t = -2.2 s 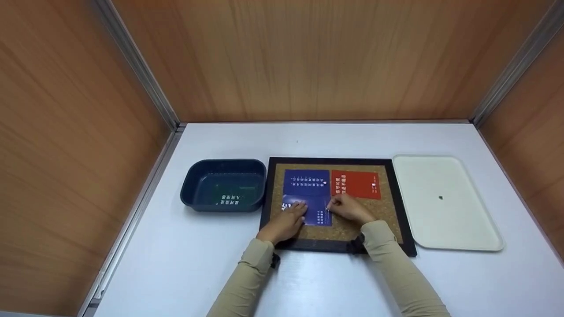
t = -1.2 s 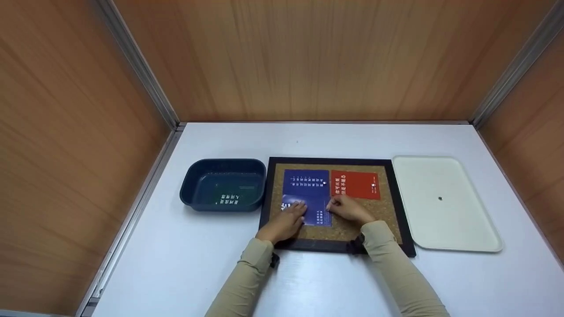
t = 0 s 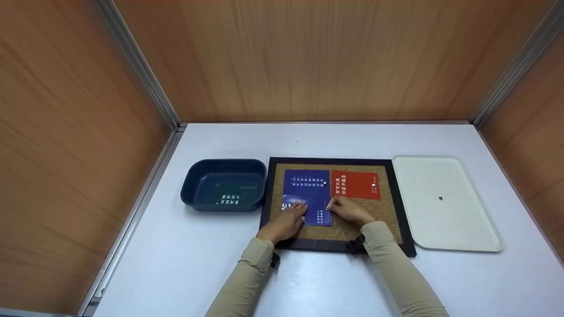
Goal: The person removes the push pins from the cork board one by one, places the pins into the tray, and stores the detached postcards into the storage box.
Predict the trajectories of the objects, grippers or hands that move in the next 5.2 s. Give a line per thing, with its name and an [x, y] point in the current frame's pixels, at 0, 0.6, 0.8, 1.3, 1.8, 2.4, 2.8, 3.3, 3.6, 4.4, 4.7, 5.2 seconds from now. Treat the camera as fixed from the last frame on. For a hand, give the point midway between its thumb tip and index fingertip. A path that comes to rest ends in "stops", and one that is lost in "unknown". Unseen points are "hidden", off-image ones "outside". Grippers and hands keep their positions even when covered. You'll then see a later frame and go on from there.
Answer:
metal push pin: [328, 209] [328, 208] [328, 208] [329, 207] [334, 204] [347, 201] [360, 199] [379, 195] [386, 195] [413, 194] [420, 194] [430, 196]
right hand: [325, 208] [325, 207] [326, 208] [326, 208] [331, 207] [345, 203] [357, 200] [375, 195] [384, 194] [410, 194] [417, 194] [426, 196]

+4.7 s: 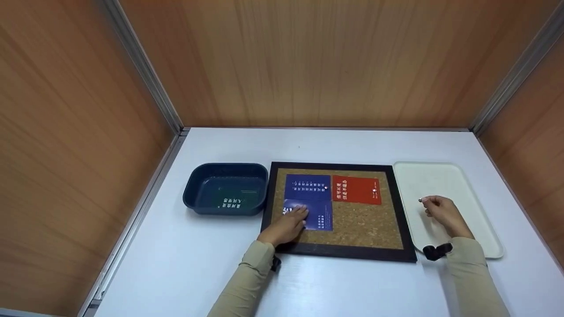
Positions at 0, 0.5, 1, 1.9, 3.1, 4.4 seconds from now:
metal push pin: [420, 200] [430, 201] [436, 203] [438, 208] stops
right hand: [417, 200] [427, 202] [434, 204] [435, 211] stops

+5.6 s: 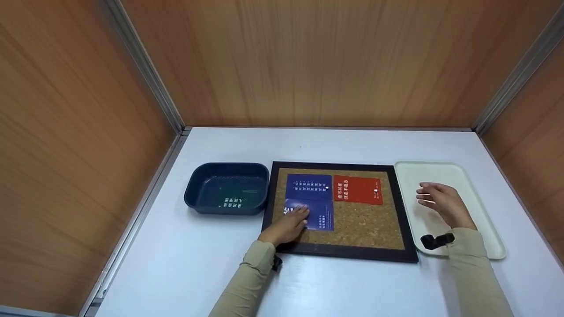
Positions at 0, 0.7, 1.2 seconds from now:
right hand: [417, 186] [392, 183] [371, 188]

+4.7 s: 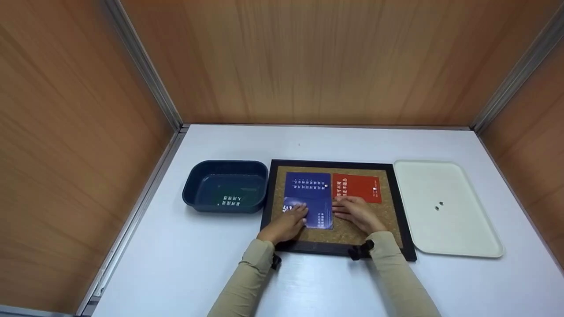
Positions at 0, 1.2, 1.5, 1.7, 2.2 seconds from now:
right hand: [331, 200] [325, 209] stops

